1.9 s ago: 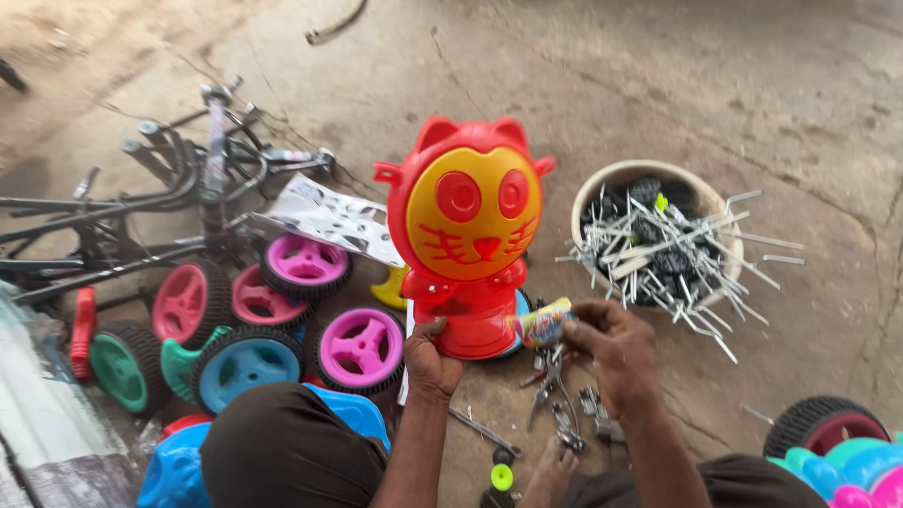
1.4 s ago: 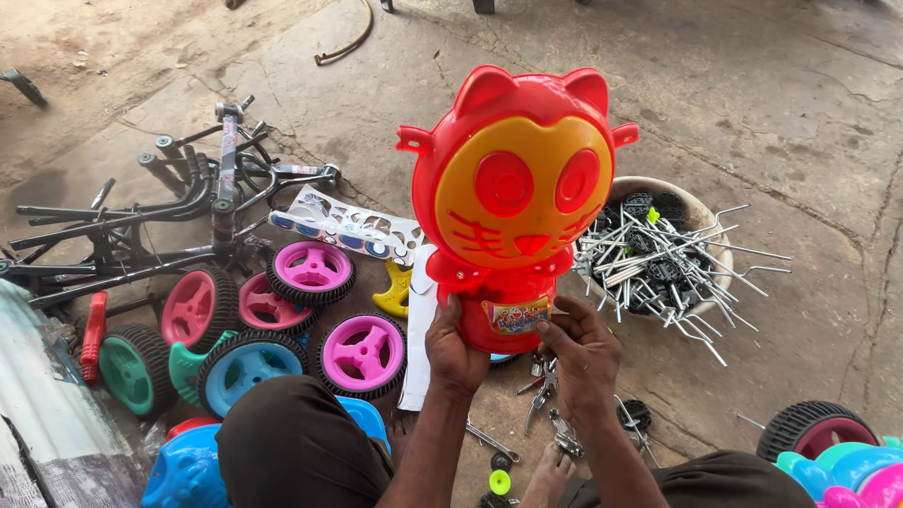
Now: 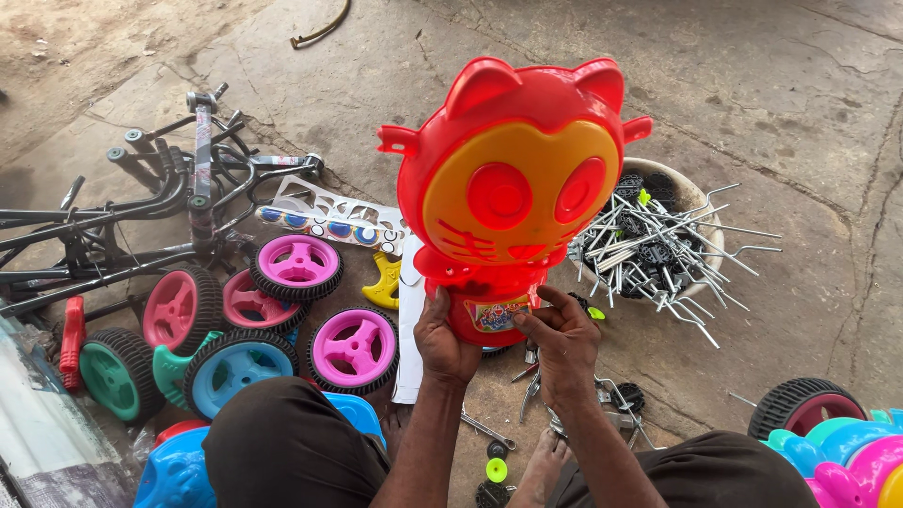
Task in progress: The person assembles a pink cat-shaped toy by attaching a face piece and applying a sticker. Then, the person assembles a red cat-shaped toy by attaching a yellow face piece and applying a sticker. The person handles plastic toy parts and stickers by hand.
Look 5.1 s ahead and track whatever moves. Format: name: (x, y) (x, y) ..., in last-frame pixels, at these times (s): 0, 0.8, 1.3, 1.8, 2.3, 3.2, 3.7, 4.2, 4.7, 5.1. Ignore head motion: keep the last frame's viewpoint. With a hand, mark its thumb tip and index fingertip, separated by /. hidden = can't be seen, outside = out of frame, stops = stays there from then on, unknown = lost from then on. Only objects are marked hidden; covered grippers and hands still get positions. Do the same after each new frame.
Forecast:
red cat-shaped toy with yellow face: (505, 205) (511, 215) (504, 211) (558, 237) (555, 240) (534, 218) (548, 209) (552, 212) (506, 207) (537, 210)
small colorful sticker: (498, 315) (495, 317) (492, 316) (495, 320) (495, 316) (490, 316) (487, 324) (479, 320) (514, 312) (498, 317)
right hand: (519, 318)/(537, 290) (509, 317)/(538, 289) (546, 298)/(542, 300) (519, 310)/(516, 319) (515, 312)/(522, 300) (509, 319)/(510, 319) (495, 333)/(501, 327) (488, 343)/(494, 340) (532, 313)/(536, 307) (506, 322)/(518, 317)

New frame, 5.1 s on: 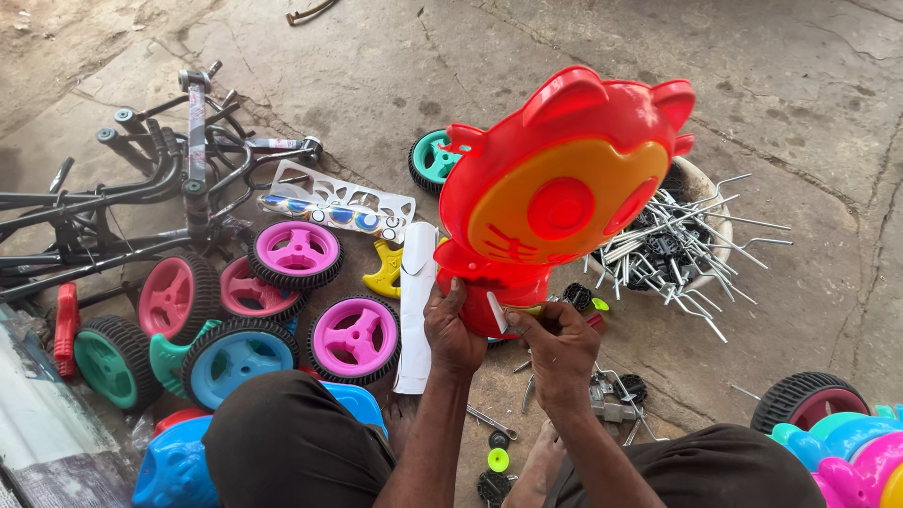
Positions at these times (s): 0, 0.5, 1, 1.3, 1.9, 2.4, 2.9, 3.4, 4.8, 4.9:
red cat-shaped toy with yellow face: (547, 200) (544, 200) (585, 292) outside (524, 304) (551, 330) (546, 317) (543, 310) (522, 289) (521, 287)
small colorful sticker: (505, 310) (524, 305) (572, 439) (557, 445) (526, 458) (514, 454) (512, 455) (516, 462) (522, 442) (521, 438)
left hand: (453, 278)/(465, 257) (454, 274)/(460, 250) (494, 404)/(494, 367) outside/(503, 467) (515, 487)/(483, 454) (502, 462)/(488, 433) (504, 465)/(483, 428) (488, 466)/(474, 439) (496, 447)/(472, 433) (496, 445)/(472, 431)
right hand: (513, 316)/(525, 311) (542, 305)/(548, 298) (602, 440)/(604, 429) (575, 473)/(582, 460) (537, 459)/(541, 440) (530, 459)/(529, 436) (533, 465)/(534, 444) (545, 456)/(545, 452) (552, 426)/(563, 391) (551, 423)/(565, 390)

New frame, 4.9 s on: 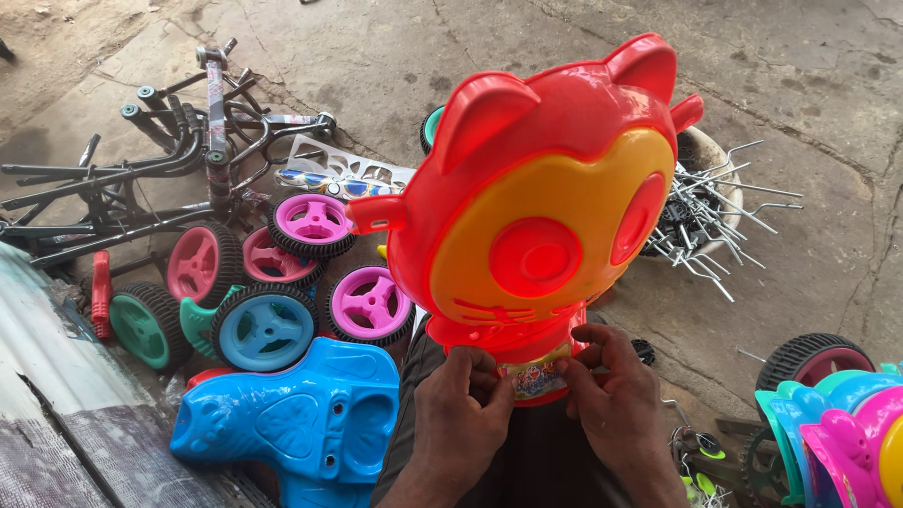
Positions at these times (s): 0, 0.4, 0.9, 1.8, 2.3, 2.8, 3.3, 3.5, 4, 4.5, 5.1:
red cat-shaped toy with yellow face: (533, 237) (478, 220) (454, 228) (545, 124) (559, 121) (561, 111) (572, 155) (609, 176) (617, 193) (600, 170) (570, 146)
small colorful sticker: (533, 377) (525, 350) (519, 342) (538, 293) (536, 251) (517, 246) (512, 266) (520, 283) (524, 287) (523, 275) (518, 266)
left hand: (509, 381)/(487, 368) (505, 366)/(477, 351) (498, 376)/(471, 346) (418, 217)/(455, 186) (479, 206)/(504, 180) (436, 202)/(488, 177) (455, 209)/(483, 204) (472, 217)/(495, 223) (486, 220)/(507, 235) (466, 213)/(487, 218) (451, 213)/(471, 220)
right hand: (562, 364)/(575, 335) (570, 339)/(592, 312) (540, 265)/(515, 262) (619, 218)/(592, 183) (618, 216)/(608, 192) (601, 222)/(597, 193) (549, 249)/(544, 231) (527, 262)/(514, 238) (521, 270)/(519, 259) (533, 267)/(535, 259) (537, 261)/(536, 267)

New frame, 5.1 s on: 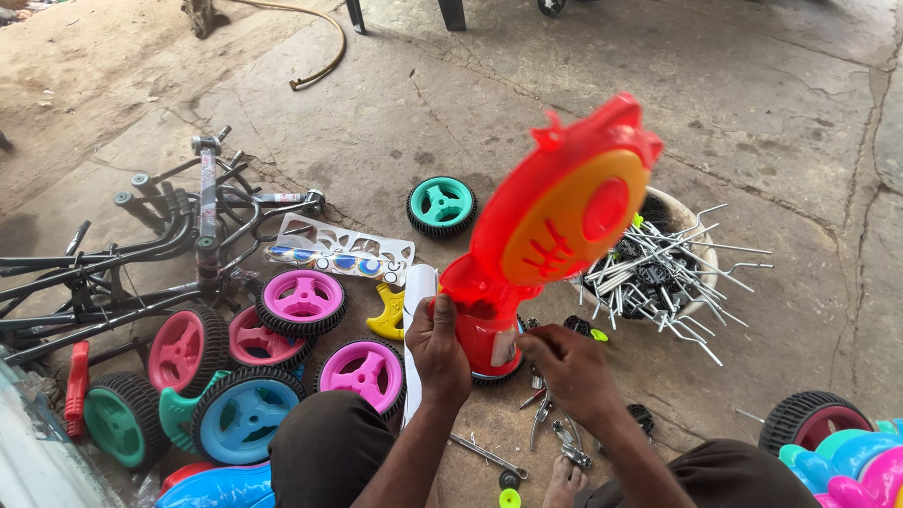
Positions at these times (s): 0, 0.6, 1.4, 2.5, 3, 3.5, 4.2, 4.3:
red cat-shaped toy with yellow face: (547, 233) (587, 283) (507, 224) (514, 353) (467, 363) (467, 363) (474, 371) (471, 363)
small colorful sticker: (506, 346) (512, 341) (521, 333) (536, 486) (468, 506) outside outside outside
left hand: (438, 298)/(457, 304) (488, 313)/(487, 313) (421, 290)/(424, 291) (452, 458)/(425, 430) outside/(467, 490) outside (448, 503)/(396, 468) (451, 492)/(378, 440)
right hand: (525, 342)/(525, 345) (496, 352)/(492, 356) (539, 334)/(531, 333) outside outside outside/(535, 485) outside outside

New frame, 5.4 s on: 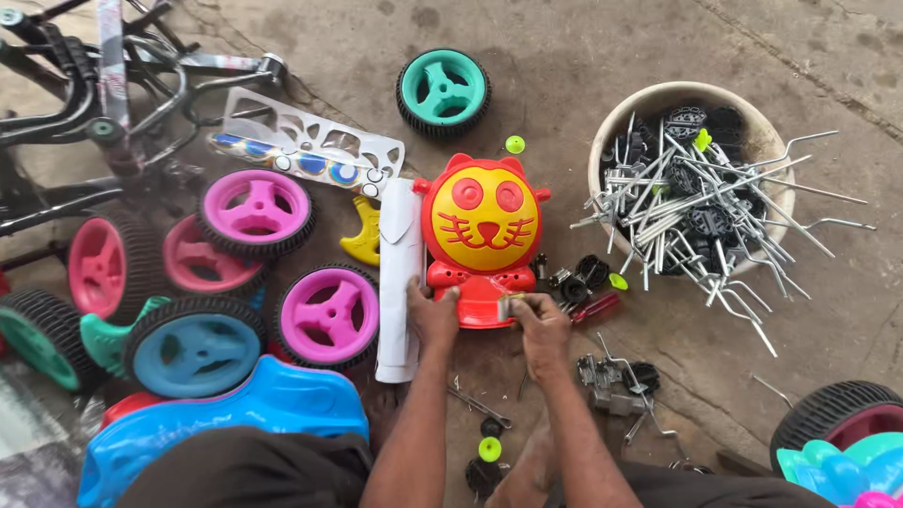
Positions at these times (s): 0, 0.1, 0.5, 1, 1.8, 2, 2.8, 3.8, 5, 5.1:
red cat-shaped toy with yellow face: (480, 241) (481, 237) (476, 242) (468, 275) (468, 270) (469, 267) (472, 267) (473, 263) (477, 246) (477, 248)
small colorful sticker: (509, 306) (499, 308) (482, 317) (473, 323) (474, 327) (475, 324) (466, 326) stops
left hand: (459, 267)/(411, 252) (450, 272)/(404, 259) (469, 304)/(460, 280) (471, 304)/(475, 292) (480, 304)/(483, 298) (478, 307)/(465, 319) (468, 284)/(471, 296) (443, 304)/(435, 304) (439, 291)/(436, 295) (438, 291)/(435, 295)
right hand: (511, 293)/(511, 291) (498, 295)/(499, 295) (484, 307)/(488, 309) (484, 303)/(484, 298) (475, 303)/(481, 306) (474, 303)/(482, 308) (468, 314)/(477, 315) (466, 312)/(474, 313) (470, 317)/(481, 316) (472, 318)/(481, 317)

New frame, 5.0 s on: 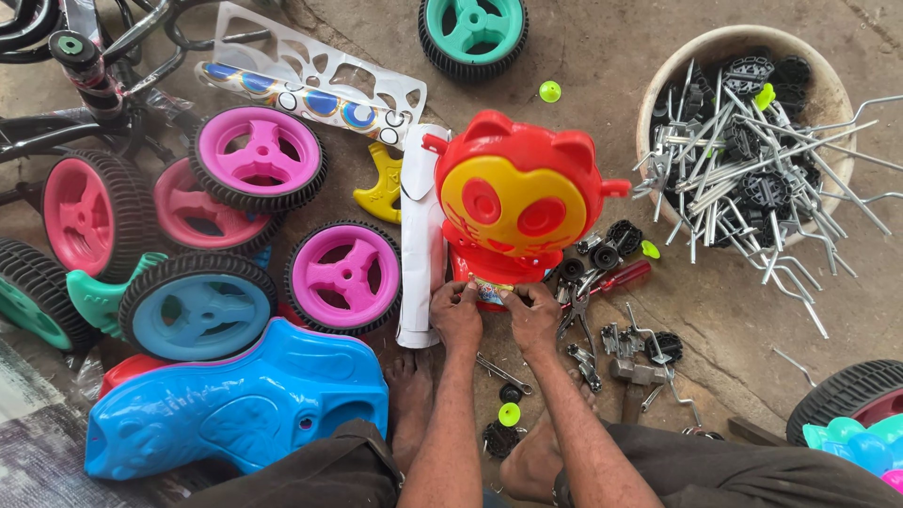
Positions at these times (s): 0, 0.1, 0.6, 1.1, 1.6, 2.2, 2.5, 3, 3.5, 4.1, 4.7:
red cat-shaped toy with yellow face: (516, 209) (516, 211) (518, 193) (528, 189) (506, 202) (504, 185) (502, 179) stops
small colorful sticker: (494, 292) (494, 292) (496, 289) (489, 292) (495, 288) (498, 270) (494, 262) stops
left hand: (475, 258)/(471, 262) (474, 258)/(469, 262) (485, 250)/(462, 253) (472, 254)/(462, 247) (484, 261)/(474, 246) (483, 246)/(474, 243) (482, 243)/(470, 241) (484, 243)/(476, 243) (481, 243)/(474, 245) (476, 241)/(451, 227) (473, 243)/(448, 227)
right hand: (500, 285)/(511, 283) (501, 285)/(510, 284) (502, 287)/(506, 289) (494, 296)/(502, 290) (509, 292)/(516, 288) (510, 260)/(515, 251) (509, 250)/(511, 246) (512, 250)/(515, 246) (511, 252)/(516, 254) (517, 243)/(525, 245) (534, 236)/(529, 239)

